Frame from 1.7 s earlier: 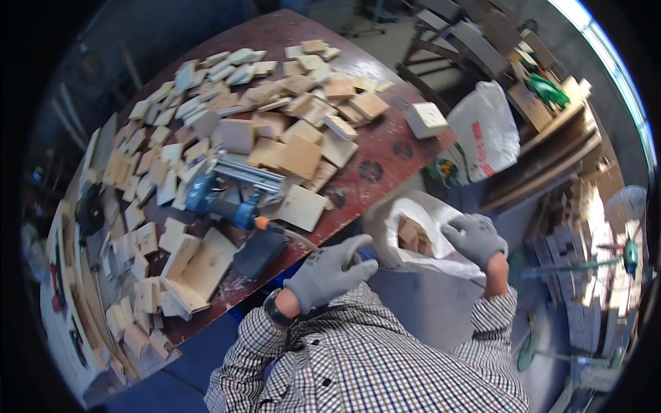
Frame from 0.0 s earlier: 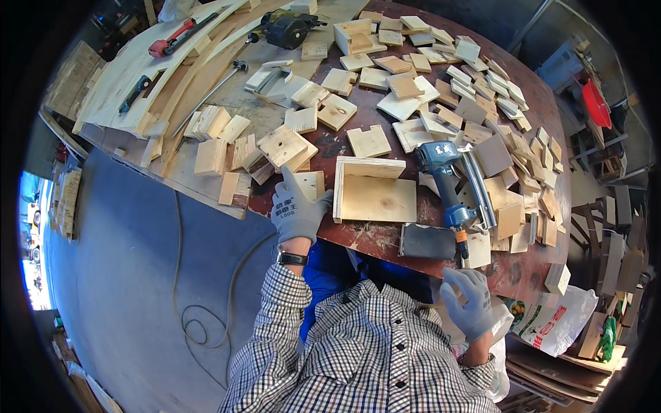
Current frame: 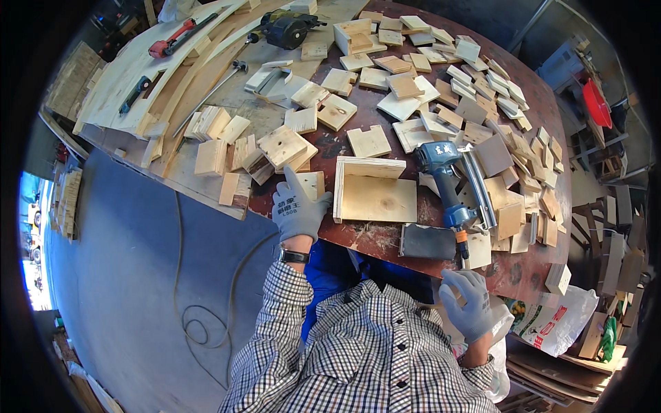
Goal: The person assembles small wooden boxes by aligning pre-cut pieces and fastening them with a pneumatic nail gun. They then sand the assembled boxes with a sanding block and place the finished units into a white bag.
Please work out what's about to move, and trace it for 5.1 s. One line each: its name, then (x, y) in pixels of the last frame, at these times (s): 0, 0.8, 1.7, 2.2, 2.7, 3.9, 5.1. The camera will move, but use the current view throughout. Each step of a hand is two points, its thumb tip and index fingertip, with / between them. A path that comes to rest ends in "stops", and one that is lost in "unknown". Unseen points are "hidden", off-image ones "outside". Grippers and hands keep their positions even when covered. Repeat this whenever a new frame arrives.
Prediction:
blue pneumatic nail gun: (454, 186) (453, 178) (545, 274) (540, 269) stops
partly assembled wooden box: (372, 191) (372, 191) (372, 191) (372, 191) (372, 191) (360, 202) (352, 194)
smooth tan square wood piece: (509, 219) (509, 219) (509, 219) (509, 219) (513, 214) (497, 242) (376, 214)
left hand: (328, 198)/(285, 168) (309, 192)/(288, 166) (301, 193)/(284, 163) (293, 193)/(278, 164) (289, 196)/(264, 167) (326, 219)/(316, 187) (348, 220)/(319, 201)
right hand: (445, 291)/(448, 273) (433, 203)/(450, 179) (526, 270)/(546, 269) (522, 254)/(538, 258) (496, 219)/(525, 208) (486, 238)/(496, 228) (381, 242)/(383, 205)

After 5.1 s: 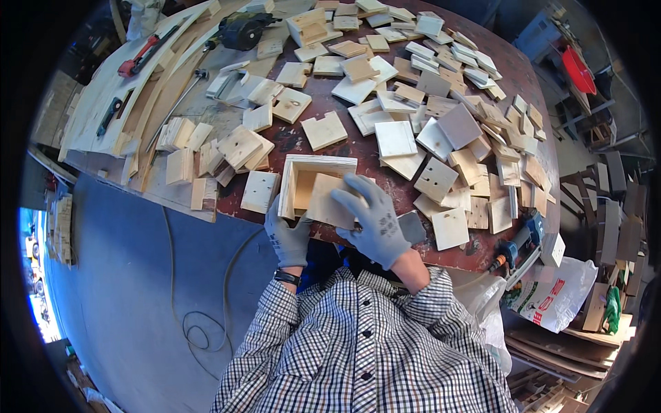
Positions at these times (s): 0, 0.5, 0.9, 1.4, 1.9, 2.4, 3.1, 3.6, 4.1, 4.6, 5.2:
smooth tan square wood piece: (332, 201) (314, 189) (313, 189) (312, 190) (319, 200) (312, 198) (304, 194) (376, 190) (480, 203) stops
left hand: (313, 210)/(282, 195) (314, 215)/(284, 195) (313, 209)/(282, 198) (312, 212)/(286, 198) (305, 213)/(283, 200) (313, 212)/(286, 195) (304, 209)/(277, 196) (296, 209)/(272, 196) (297, 208)/(271, 196) (303, 208)/(276, 196) (305, 209)/(279, 196)
right hand: (345, 229)/(338, 192) (323, 212)/(339, 193) (329, 213)/(339, 191) (324, 209)/(338, 189) (328, 210)/(335, 193) (321, 216)/(328, 185) (318, 209)/(316, 179) (376, 221)/(398, 184) (483, 214)/(485, 200) (492, 190)/(487, 173) (517, 163)/(512, 152)

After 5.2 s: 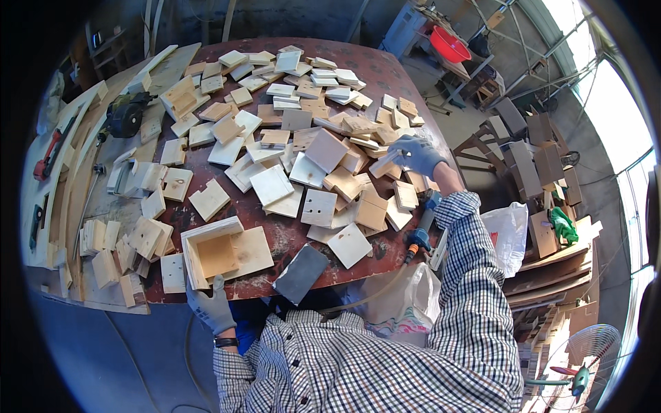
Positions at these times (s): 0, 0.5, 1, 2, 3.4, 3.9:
rough-edged brown plywood piece: (385, 163) (320, 185) (218, 253) (215, 253) (230, 267) (226, 258)
right hand: (396, 159)/(389, 152) (345, 168)/(335, 172) (234, 249)/(240, 235) (242, 271)/(238, 247) (240, 278)/(250, 245) (241, 278)/(252, 254)

